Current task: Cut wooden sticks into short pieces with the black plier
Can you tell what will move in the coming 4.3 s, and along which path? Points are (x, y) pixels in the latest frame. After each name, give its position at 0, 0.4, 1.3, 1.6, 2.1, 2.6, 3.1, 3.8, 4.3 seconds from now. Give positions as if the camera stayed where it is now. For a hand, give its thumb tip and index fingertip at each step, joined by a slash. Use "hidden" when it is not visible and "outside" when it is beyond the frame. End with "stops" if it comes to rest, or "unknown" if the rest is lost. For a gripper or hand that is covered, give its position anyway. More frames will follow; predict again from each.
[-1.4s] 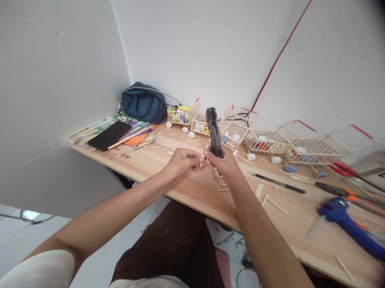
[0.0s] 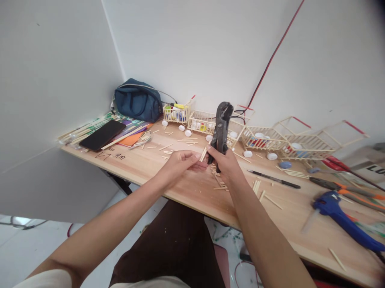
black plier: (221, 133) (215, 132) (184, 153) (177, 155) (176, 157) (178, 164) (178, 169) (179, 170) (171, 167)
short wooden stick: (202, 155) (199, 156) (165, 136) (164, 145) (157, 151) (161, 158) (166, 164) hidden hidden
wooden stick: (204, 154) (201, 154) (167, 135) (166, 143) (159, 149) (162, 156) (167, 162) hidden hidden
left hand: (205, 155)/(206, 161) (208, 155)/(206, 164) (163, 144)/(163, 157) (162, 151)/(160, 164) (162, 155)/(156, 169) (163, 164)/(156, 178) (159, 170)/(160, 177) (153, 175)/(159, 175) (149, 170)/(155, 172)
right hand: (206, 146)/(209, 152) (202, 148)/(205, 153) (189, 154)/(180, 167) (181, 157)/(176, 172) (178, 168)/(185, 179) (178, 178)/(191, 186) (180, 182)/(189, 192) (176, 185)/(191, 195) (169, 177)/(184, 191)

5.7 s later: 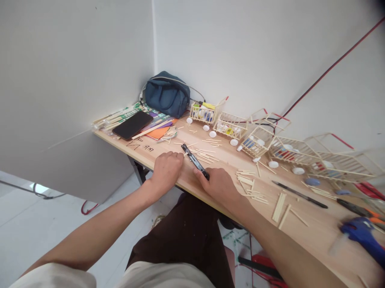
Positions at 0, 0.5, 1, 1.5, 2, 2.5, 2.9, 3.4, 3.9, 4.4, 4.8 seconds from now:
black plier: (195, 161) (230, 149) (332, 149) (326, 150) (312, 146) (299, 144) (266, 145) (267, 144) (248, 145) (254, 144) (260, 144)
short wooden stick: hidden (186, 156) (236, 158) hidden hidden hidden (231, 160) (228, 167) (230, 165) (239, 169) (241, 168)
wooden stick: hidden (188, 155) (237, 158) hidden hidden hidden hidden hidden hidden hidden hidden
wooden stick: hidden hidden hidden hidden hidden hidden (234, 162) (229, 166) (233, 165) (239, 169) (242, 167)
left hand: (176, 163)/(179, 163) (192, 156)/(192, 161) (237, 160)/(232, 164) (247, 167)/(245, 170) (210, 145)/(211, 146) (213, 147)/(213, 147) (240, 168)/(234, 162) (229, 173)/(227, 174) (234, 171)/(233, 170) (247, 173)/(238, 175) (248, 174)/(241, 174)
right hand: (195, 171)/(205, 183) (234, 154)/(223, 171) (341, 155)/(293, 156) (331, 155)/(287, 156) (313, 151)/(276, 155) (301, 150)/(268, 156) (257, 151)/(245, 160) (259, 151)/(246, 160) (238, 161)/(236, 162) (239, 159)/(240, 163) (242, 157)/(242, 163)

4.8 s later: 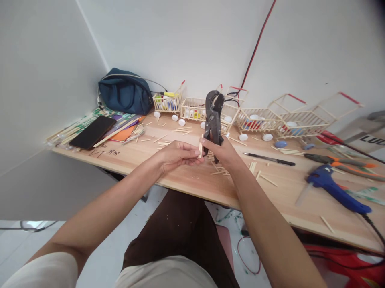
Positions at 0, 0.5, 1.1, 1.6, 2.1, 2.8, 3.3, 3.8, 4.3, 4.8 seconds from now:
black plier: (213, 122) (213, 121) (210, 124) (211, 124) (204, 127) (202, 130) (209, 124) (214, 124) stops
short wooden stick: (200, 150) (198, 147) (179, 134) (191, 132) (188, 133) (190, 135) (197, 148) stops
wooden stick: (202, 148) (200, 146) (191, 139) (192, 130) (189, 132) (191, 132) (199, 147) stops
left hand: (204, 154)/(203, 156) (205, 152)/(202, 154) (179, 136)/(182, 136) (199, 135)/(195, 136) (192, 137)/(190, 136) (195, 141)/(192, 139) (199, 155)/(199, 151) (200, 157)/(201, 153) (197, 154)/(200, 156) (200, 150)/(202, 151)
right hand: (199, 139)/(204, 144) (200, 138)/(203, 142) (198, 140)/(203, 146) (199, 139)/(202, 145) (193, 144)/(198, 148) (194, 145)/(196, 144) (197, 142)/(203, 146) (200, 139)/(205, 145) (200, 139)/(205, 145) (199, 139)/(204, 148)

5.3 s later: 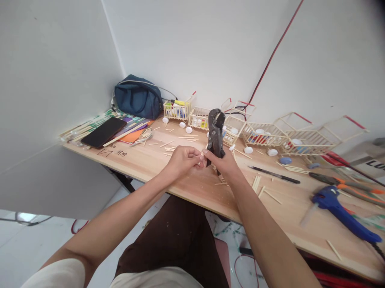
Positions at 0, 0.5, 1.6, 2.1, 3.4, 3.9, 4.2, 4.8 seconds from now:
black plier: (215, 135) (190, 155) (168, 155) (160, 153) (157, 153) (163, 149) (186, 142) (265, 127)
short wooden stick: (200, 157) (167, 139) hidden hidden hidden (146, 153) (153, 154) (218, 157)
wooden stick: (202, 155) (169, 135) hidden hidden hidden (147, 152) (155, 152) hidden
left hand: (207, 159)/(204, 162) (169, 147)/(168, 151) (153, 154)/(154, 160) (143, 157)/(148, 157) (140, 159)/(144, 159) (146, 157)/(148, 160) (156, 155)/(158, 157) (218, 159)/(217, 161)
right hand: (203, 150)/(208, 157) (193, 157)/(192, 171) (168, 162)/(182, 177) (160, 159)/(174, 172) (158, 160)/(173, 169) (162, 154)/(175, 169) (188, 140)/(186, 159) (270, 129)/(241, 137)

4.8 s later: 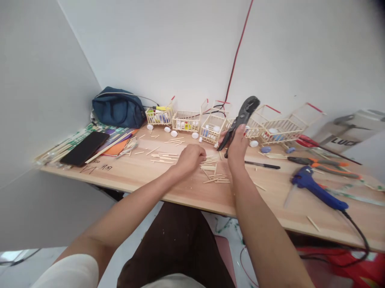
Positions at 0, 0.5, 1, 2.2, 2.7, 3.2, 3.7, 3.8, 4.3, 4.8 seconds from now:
black plier: (240, 122) (236, 123) (236, 124) (208, 128) (204, 131) (203, 132) (201, 131) (202, 130) (208, 131) (204, 133)
short wooden stick: (205, 156) (204, 153) (203, 150) (188, 148) (188, 152) (188, 154) (188, 153) (187, 153) (188, 154) (182, 153)
wooden stick: hidden hidden hidden (192, 149) (189, 155) (190, 157) stops
left hand: (204, 158)/(205, 160) (206, 155)/(207, 157) (200, 151)/(201, 153) (194, 155)/(189, 153) (193, 154)/(186, 162) (193, 158)/(190, 166) (186, 159)/(184, 167) (187, 158)/(184, 168) (192, 156)/(190, 164) (186, 154)/(186, 160)
right hand: (244, 124)/(222, 134) (239, 125)/(218, 136) (239, 125)/(218, 135) (195, 142)/(198, 149) (193, 145)/(196, 151) (192, 147)/(195, 151) stops

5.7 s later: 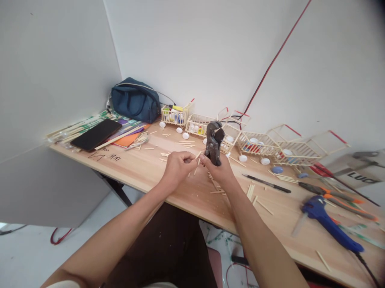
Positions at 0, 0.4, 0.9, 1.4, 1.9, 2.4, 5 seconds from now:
black plier: (213, 145) (218, 144) (212, 145) (140, 177) (185, 158) (169, 169) (234, 179)
short wooden stick: (197, 157) (197, 156) (194, 161) (181, 170) (166, 180) (161, 194) (206, 135)
wooden stick: (197, 166) (199, 167) (197, 172) (184, 182) (169, 194) (167, 211) (206, 195)
right hand: (200, 156)/(203, 160) (202, 156)/(203, 162) (198, 160)/(201, 165) (163, 187)/(165, 181) (172, 178)/(175, 184) (170, 193)/(173, 195) (212, 181)/(208, 185)

